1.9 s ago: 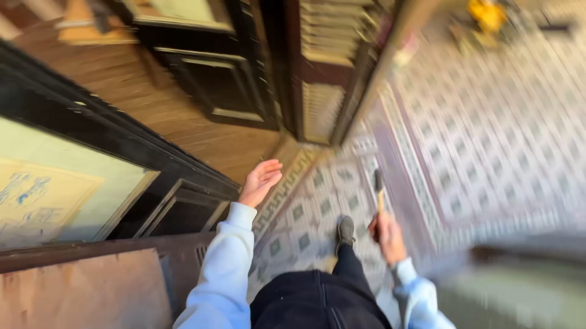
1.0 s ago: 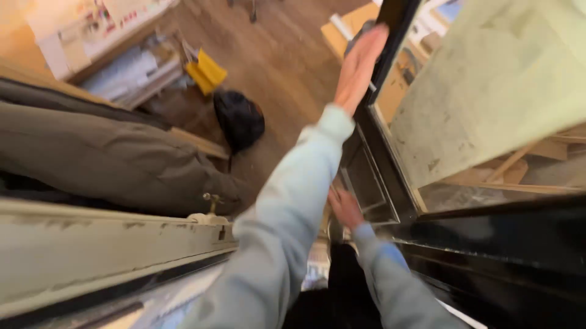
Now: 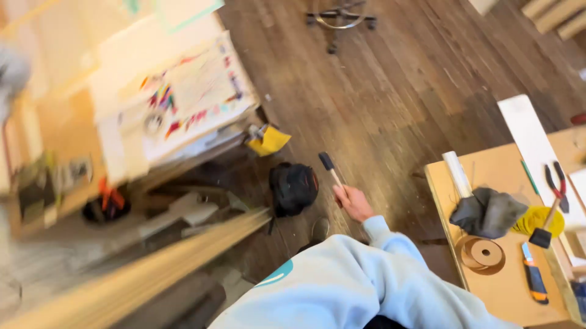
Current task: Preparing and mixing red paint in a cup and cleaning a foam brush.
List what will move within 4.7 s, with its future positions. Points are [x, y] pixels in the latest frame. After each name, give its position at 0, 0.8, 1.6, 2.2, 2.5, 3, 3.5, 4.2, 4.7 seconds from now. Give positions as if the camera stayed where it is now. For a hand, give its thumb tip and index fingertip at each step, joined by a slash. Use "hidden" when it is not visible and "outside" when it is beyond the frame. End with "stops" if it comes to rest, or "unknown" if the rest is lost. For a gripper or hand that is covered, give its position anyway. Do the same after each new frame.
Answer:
black foam brush with wooden handle: [330, 168] outside outside outside outside outside outside outside outside
left hand: [499, 168]/[512, 160] outside outside outside outside outside outside outside outside
right hand: [335, 188]/[339, 201] outside outside outside outside outside outside outside outside

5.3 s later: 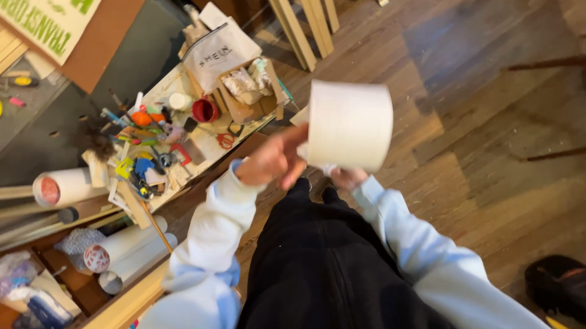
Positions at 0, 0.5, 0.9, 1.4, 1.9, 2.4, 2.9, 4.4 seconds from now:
black foam brush with wooden handle: [366, 97] [356, 115] [368, 88] [360, 132] [389, 122] [423, 111] [382, 100] outside
white toilet paper roll: [349, 124] [288, 96] [329, 170] [286, 178] [263, 154] [246, 97] [236, 95] hidden
wad of white toilet paper: hidden hidden hidden [335, 169] [438, 143] [384, 146] [337, 117] outside
left hand: [278, 164]/[320, 124] [260, 122]/[275, 102] [301, 199]/[313, 160] [290, 209]/[291, 175] [264, 181]/[263, 166] [261, 116]/[253, 100] [337, 144]/[339, 120] outside
right hand: [333, 148]/[323, 150] [358, 162]/[338, 157] [351, 111]/[333, 109] [351, 161]/[336, 154] [430, 128]/[424, 121] [400, 131]/[390, 127] [356, 121]/[348, 113] outside

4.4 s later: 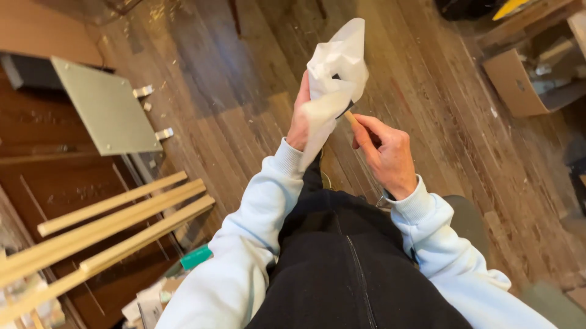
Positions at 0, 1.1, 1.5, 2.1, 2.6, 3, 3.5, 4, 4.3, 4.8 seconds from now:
black foam brush with wooden handle: [347, 111] [494, 27] [546, 21] outside outside outside outside outside outside outside
wad of white toilet paper: [335, 80] outside outside outside outside outside outside outside outside outside
left hand: [331, 97]/[317, 62] outside outside outside outside outside outside outside outside outside
right hand: [356, 127]/[353, 120] [491, 18]/[488, 11] [543, 18]/[537, 15] outside outside outside [579, 13]/outside outside outside outside

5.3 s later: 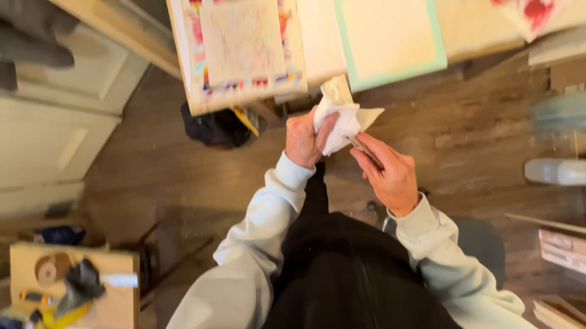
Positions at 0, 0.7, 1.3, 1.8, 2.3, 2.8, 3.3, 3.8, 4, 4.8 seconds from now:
black foam brush with wooden handle: [355, 143] [420, 14] [467, 41] [572, 5] outside outside outside [501, 2] [497, 4] outside
wad of white toilet paper: [342, 115] outside outside stops
left hand: [335, 113]/[336, 104] outside outside outside [504, 17]/outside [509, 5]/outside [504, 3]/outside [494, 5]/outside [497, 5]/outside outside
right hand: [355, 152]/[359, 135] [420, 38]/[427, 30] [457, 56]/[465, 60] [543, 23]/[559, 7] [509, 5]/outside outside [512, 7]/outside [509, 12]/outside [505, 15]/outside outside

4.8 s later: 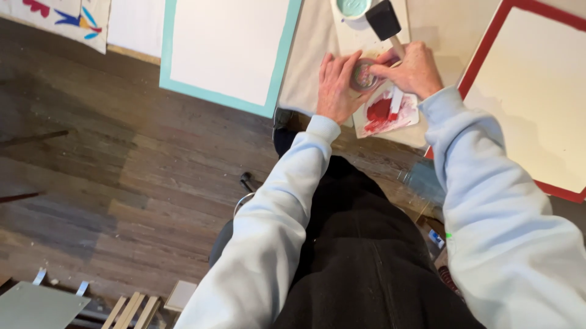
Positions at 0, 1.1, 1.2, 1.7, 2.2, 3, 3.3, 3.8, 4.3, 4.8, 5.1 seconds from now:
black foam brush with wooden handle: [389, 30] [486, 29] [468, 30] [454, 38] [435, 70] [438, 89] stops
cup of red paint: [364, 76] [361, 73] [362, 75] [361, 75] [361, 75] [438, 170] [460, 251] [450, 271] [472, 309] [474, 325] outside
clear round lid with red-stained rim: [366, 74] [435, 26] [446, 20] [442, 35] stops
left hand: [372, 94]/[359, 54] [368, 91]/[351, 49] [366, 91]/[352, 49] [363, 93]/[354, 56] [362, 93]/[356, 56] [430, 182]/[453, 150] [448, 258]/[477, 239] [440, 273]/[457, 263] [467, 312]/[485, 298] [457, 324]/[487, 312] outside/[487, 320]
right hand: [373, 69]/[380, 61] [444, 35]/[451, 28] [441, 35]/[462, 27] [429, 60]/[445, 49] [425, 93]/[438, 81] outside outside outside outside outside outside

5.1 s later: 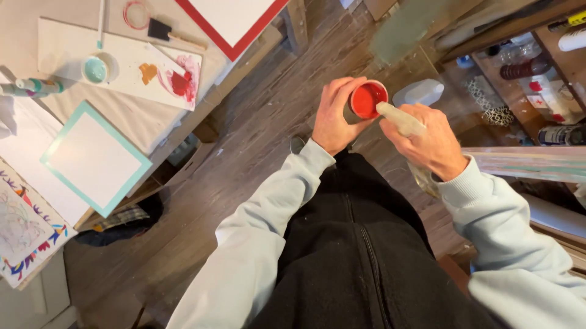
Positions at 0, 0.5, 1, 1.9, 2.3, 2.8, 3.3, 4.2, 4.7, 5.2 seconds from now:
cup of red paint: [367, 101] [397, 93] [474, 73] [419, 56] [396, 49] [278, 98] [171, 124] [153, 91] [144, 86] [148, 87]
clear spray bottle with white nozzle: [414, 146] [452, 137] outside outside hidden hidden hidden hidden hidden hidden
white stirring stick: [167, 58] [167, 58] [167, 58] [167, 58] [167, 58] [167, 58] [180, 57] [119, 56] [118, 79] [103, 84]
left hand: [375, 118]/[362, 81] [405, 112]/[398, 69] [479, 90]/[481, 46] [451, 65]/[458, 26] [410, 65]/[396, 29] [297, 104]/[265, 85] [187, 132]/[153, 116] [171, 105]/[131, 84] [167, 101]/[118, 75] [171, 103]/[122, 76]
right hand: [387, 124]/[379, 108] [418, 117]/[415, 97] [572, 91]/[571, 86] outside outside [445, 54]/[448, 43] [181, 60]/[190, 53] [126, 65]/[122, 51] [127, 87]/[117, 78] [118, 91]/[99, 84]

